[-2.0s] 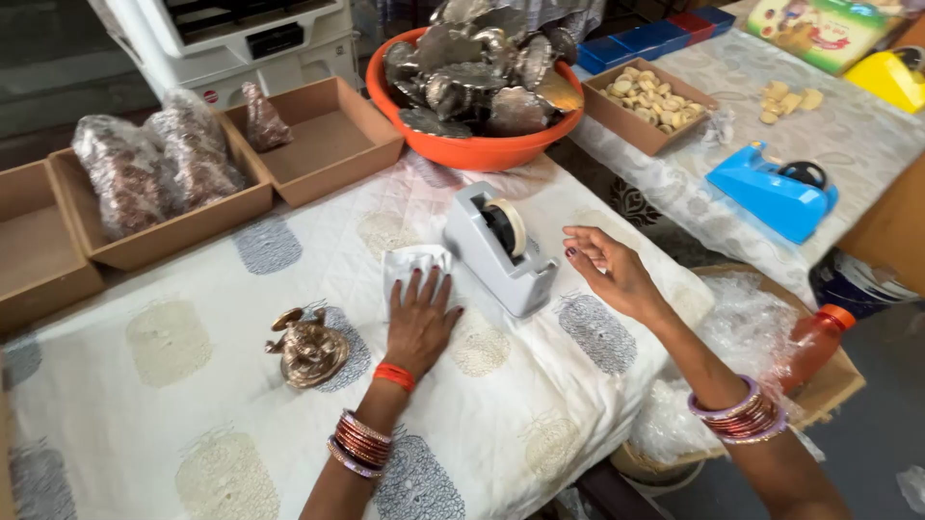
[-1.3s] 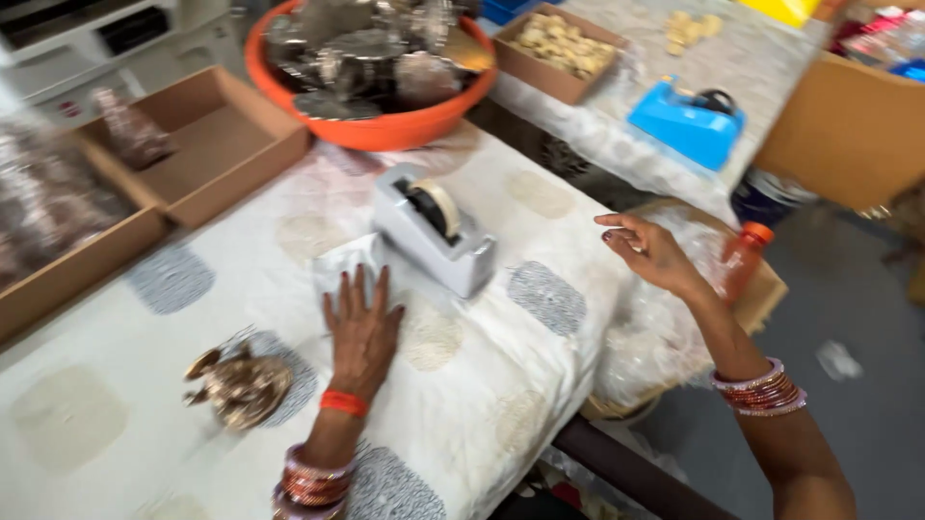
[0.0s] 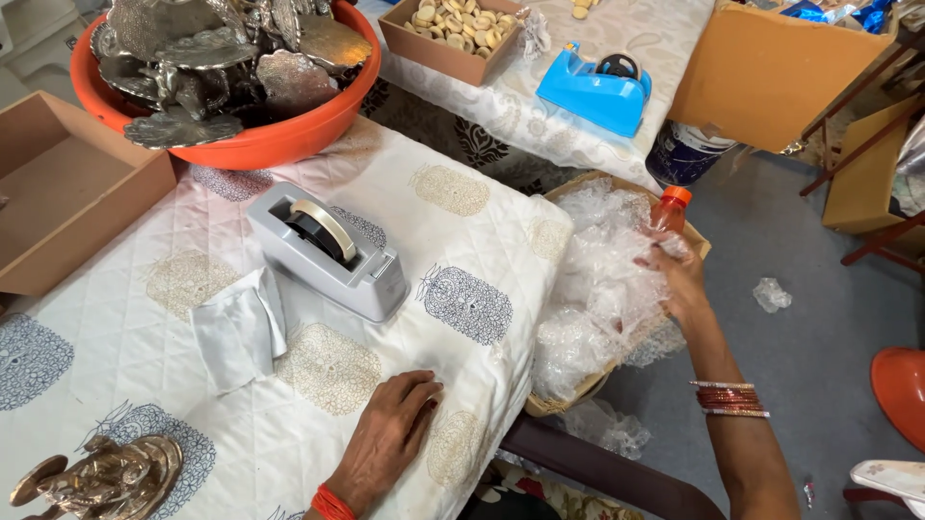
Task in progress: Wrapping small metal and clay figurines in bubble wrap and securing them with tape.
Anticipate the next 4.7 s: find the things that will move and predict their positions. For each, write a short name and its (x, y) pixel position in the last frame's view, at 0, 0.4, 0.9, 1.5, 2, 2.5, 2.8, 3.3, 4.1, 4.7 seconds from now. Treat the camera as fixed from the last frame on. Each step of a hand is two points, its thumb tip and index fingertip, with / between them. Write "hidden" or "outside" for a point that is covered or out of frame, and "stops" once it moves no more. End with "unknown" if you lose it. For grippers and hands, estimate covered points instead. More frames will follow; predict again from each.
bunch of crumpled bubble wrap: (604, 282) (609, 276) (611, 268) (617, 252) (636, 250) (635, 238) (633, 265) (603, 276) (600, 258) (602, 262)
left hand: (436, 410)/(436, 387) (450, 396)/(455, 378) (618, 366)/(636, 318) (568, 353)/(561, 343) (593, 361)/(575, 331) (627, 288)/(590, 235) (586, 271)/(590, 247) (542, 229)/(555, 225) (475, 215)/(485, 201) (495, 216)/(472, 193)
right hand: (649, 249)/(650, 237) (675, 228)/(678, 220) (647, 238)/(644, 200) (670, 222)/(671, 207) (709, 205)/(689, 197) (655, 241)/(645, 226) (638, 274)/(651, 222) (624, 282)/(626, 239) (658, 274)/(659, 256) (681, 265)/(678, 248)

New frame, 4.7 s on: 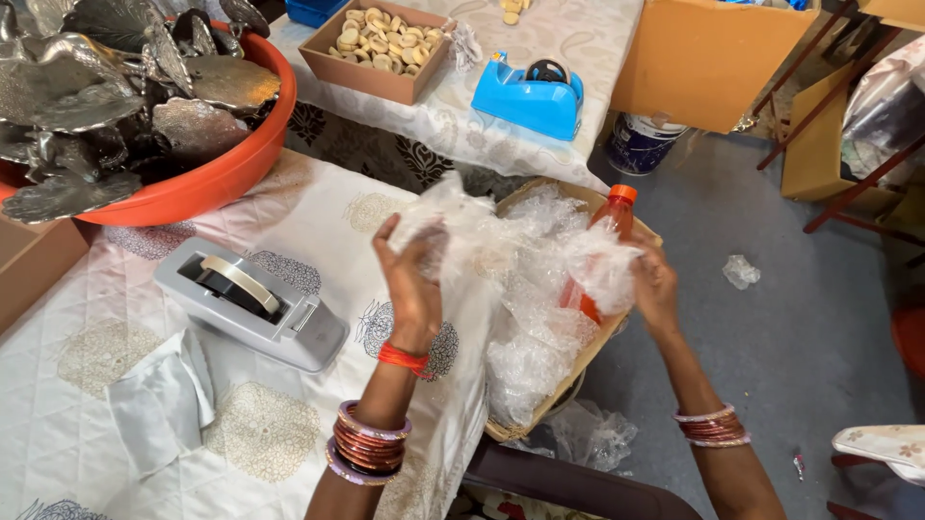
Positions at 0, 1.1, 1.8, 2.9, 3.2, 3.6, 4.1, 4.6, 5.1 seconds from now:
clear bubble wrap sheet: hidden hidden hidden (552, 293) (534, 261) (527, 252) (435, 230) (322, 350) (253, 508)
bunch of crumpled bubble wrap: (532, 274) (542, 274) (574, 254) (538, 223) (538, 223) (539, 326) (537, 297) (459, 345) (459, 345)
left hand: (420, 238)/(397, 216) (536, 357)/(520, 338) (525, 342)/(523, 343) (544, 263)/(524, 257) (510, 248)/(515, 243) (480, 240)/(495, 234) (384, 192)/(422, 199) (248, 457)/(312, 316) (205, 441)/(220, 411)
right hand: (626, 260)/(621, 244) (565, 263)/(577, 244) (632, 201)/(623, 193) (584, 233)/(526, 238) (588, 227)/(582, 213) (561, 287)/(580, 242) (557, 314)/(548, 279) (485, 301)/(489, 233) outside

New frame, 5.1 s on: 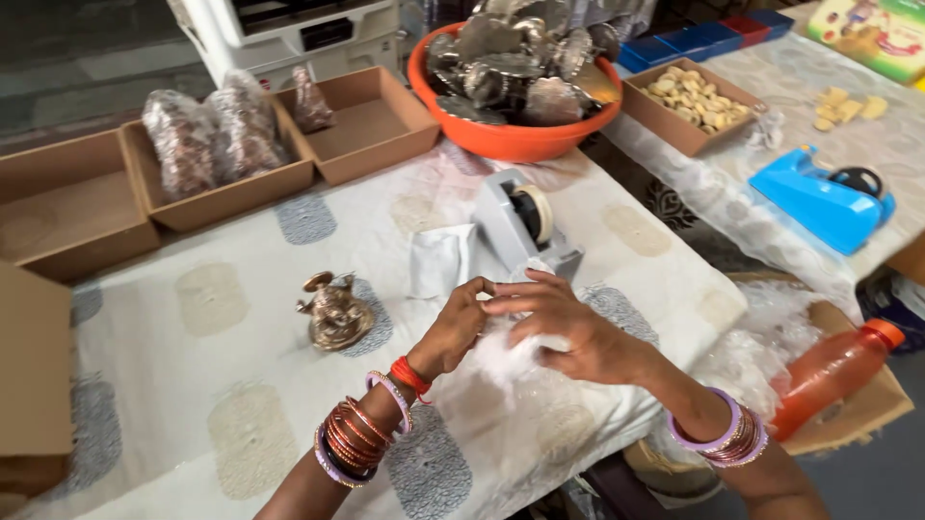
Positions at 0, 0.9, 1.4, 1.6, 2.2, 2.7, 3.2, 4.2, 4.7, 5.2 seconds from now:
clear bubble wrap sheet: (523, 368) (482, 378) (527, 419) (572, 417) (605, 471) (675, 475) (706, 439) (665, 485) (589, 409) (471, 345)
bunch of crumpled bubble wrap: (752, 339) (752, 339) (752, 339) (766, 367) (810, 352) (833, 358) (790, 331) (787, 376) (727, 368) (709, 356)
left hand: (488, 311)/(502, 299) (482, 319)/(484, 321) (505, 357)/(506, 356) (556, 381)/(557, 362) (641, 474)/(658, 451) (752, 440)/(724, 445) (701, 395)/(703, 401) (714, 458)/(717, 449) (580, 382)/(594, 348) (453, 317)/(454, 283)
right hand: (523, 367)/(502, 354) (755, 406)/(770, 396) (801, 416)/(796, 398) (803, 374)/(806, 368) outside/(919, 336) outside (814, 437)/(788, 440) (907, 376)/(912, 356) (874, 366)/(877, 348) (720, 287)/(706, 255)

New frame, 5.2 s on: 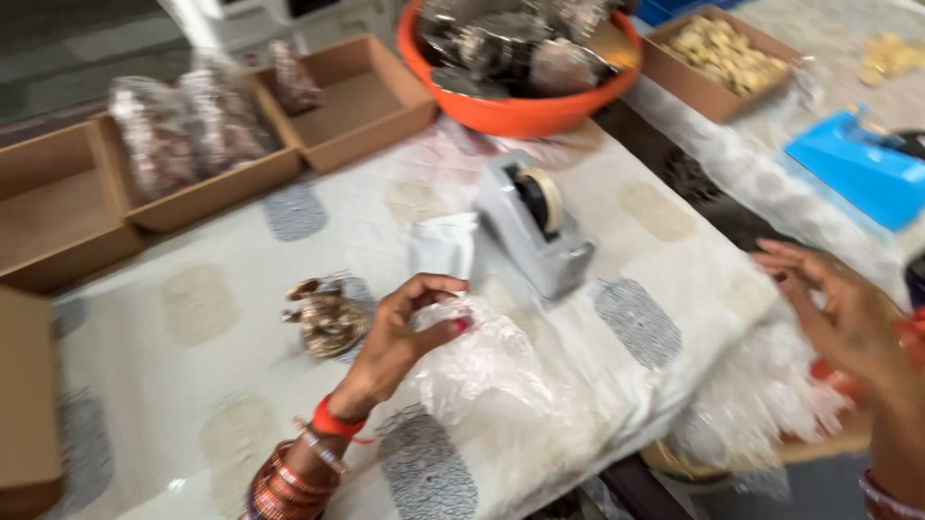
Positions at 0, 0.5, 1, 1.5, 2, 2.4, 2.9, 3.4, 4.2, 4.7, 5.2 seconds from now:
clear bubble wrap sheet: (480, 361) (408, 364) (373, 336) (350, 422) (359, 402) (360, 369) (356, 371) (352, 457) (708, 511) (730, 512) (732, 512)
left hand: (461, 329)/(463, 290) (370, 324)/(357, 306) (307, 346)/(284, 300) (270, 315)/(252, 296) (302, 353)/(279, 299) (276, 309)/(291, 315) (249, 312)/(278, 317) (300, 376)/(280, 395) (741, 477)/(727, 417) (693, 455)/(730, 431) (695, 457)/(738, 429)
right hand: (770, 293)/(754, 255) (426, 323)/(425, 329) (358, 238)/(361, 235) (316, 285)/(320, 247) (337, 307)/(333, 297) (380, 261)/(376, 240) (388, 272)/(384, 297) (644, 310)/(629, 296) (743, 456)/(734, 423) (770, 389)/(784, 351) (774, 439)/(759, 422)

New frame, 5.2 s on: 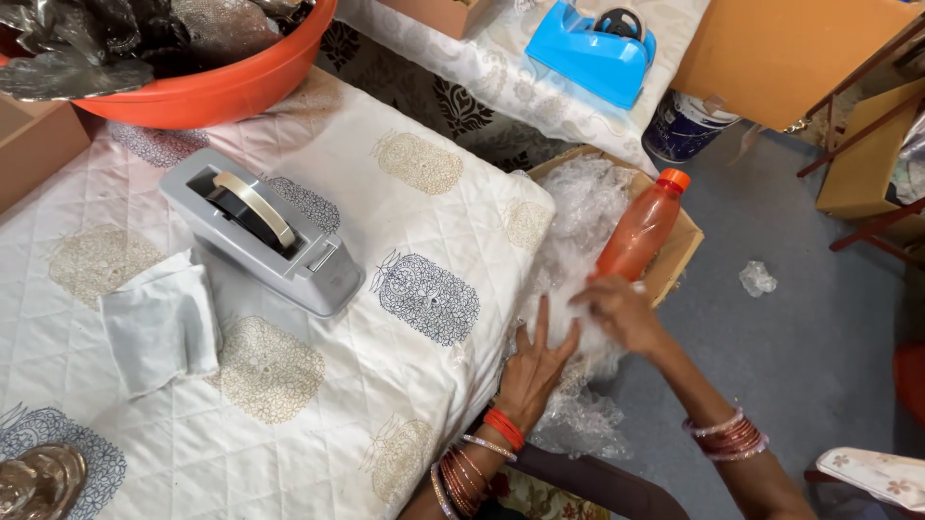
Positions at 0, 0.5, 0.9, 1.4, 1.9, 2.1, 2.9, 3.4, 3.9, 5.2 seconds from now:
clear bubble wrap sheet: (581, 390) (589, 380) (593, 377) (589, 382) (590, 384) (585, 381) (591, 385) (591, 387) (590, 381) (536, 459)
bunch of crumpled bubble wrap: (575, 238) (575, 238) (580, 225) (581, 234) (576, 237) (578, 232) (627, 218) (621, 221) (575, 233) (585, 227)
left hand: (541, 358)/(562, 318) (543, 363)/(574, 322) (544, 361)/(573, 331) (544, 363)/(572, 336) (541, 365)/(570, 338) (542, 369)/(569, 335) (541, 364)/(571, 336) (532, 366)/(570, 328) (543, 361)/(577, 334) (527, 369)/(541, 356)
right hand: (592, 306)/(578, 297) (569, 266)/(561, 246) (605, 200)/(601, 193) (583, 295)/(575, 271) (568, 214)/(552, 212) (576, 252)/(578, 203) (702, 211)/(683, 195) (666, 224)/(696, 189) (553, 216)/(557, 173) (567, 249)/(556, 214)

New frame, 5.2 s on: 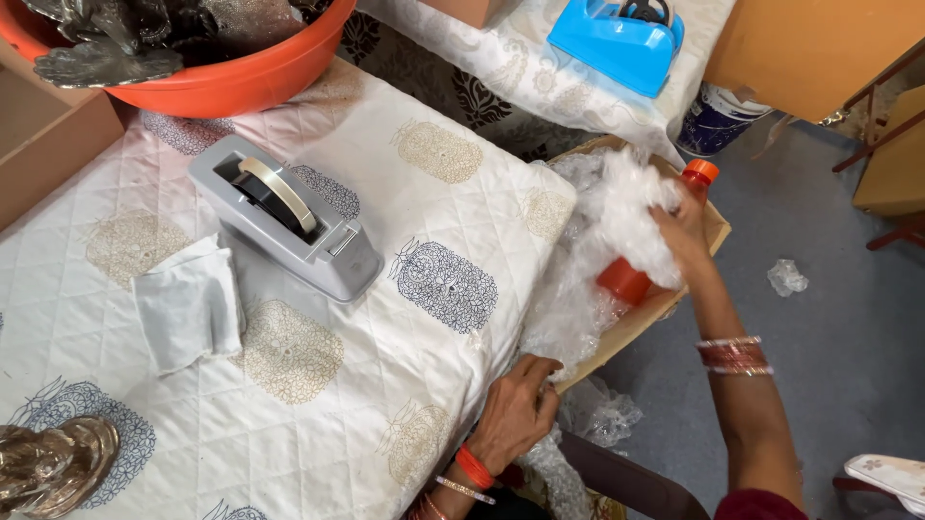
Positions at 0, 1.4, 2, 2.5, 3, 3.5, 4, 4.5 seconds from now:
bunch of crumpled bubble wrap: (604, 238) (602, 246) (618, 247) (626, 246) (603, 248) (608, 246) (617, 262) (627, 245)
left hand: (540, 387)/(556, 374) (532, 390)/(535, 363) (534, 389)/(537, 363) (537, 387)/(539, 362) (536, 392)/(537, 383) (546, 377)/(557, 354) (551, 386)/(553, 379) (559, 384)/(559, 350)
right hand: (585, 261)/(574, 225) (646, 231)/(623, 220) (697, 214)/(681, 194) (696, 227)/(715, 214) (558, 291)/(561, 267) (554, 293)/(548, 273) (675, 237)/(672, 216) (694, 225)/(696, 213)

